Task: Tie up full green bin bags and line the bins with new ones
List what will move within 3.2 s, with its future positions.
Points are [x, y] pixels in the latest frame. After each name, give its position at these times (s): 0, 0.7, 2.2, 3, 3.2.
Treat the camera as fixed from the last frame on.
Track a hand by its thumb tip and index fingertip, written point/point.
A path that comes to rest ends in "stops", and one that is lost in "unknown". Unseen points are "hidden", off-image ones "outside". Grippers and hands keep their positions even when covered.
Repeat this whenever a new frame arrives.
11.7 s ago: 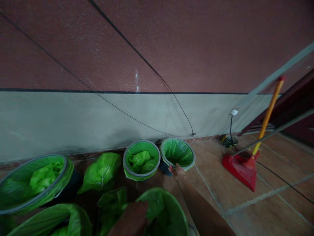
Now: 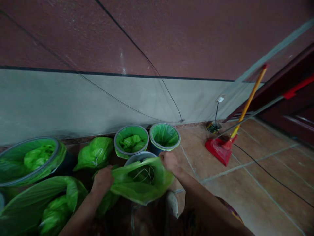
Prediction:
green bin bag with rubbish: [141, 181] [141, 178] [141, 174] [142, 171] [143, 168]
left hand: [109, 175]/[113, 171] [110, 172]/[111, 172] [108, 167]/[107, 162] [138, 182]/[142, 183] [141, 176]/[142, 180]
right hand: [163, 158]/[160, 159] [170, 169]/[168, 166] [163, 160]/[160, 155] [148, 164]/[147, 164] [149, 159]/[148, 160]

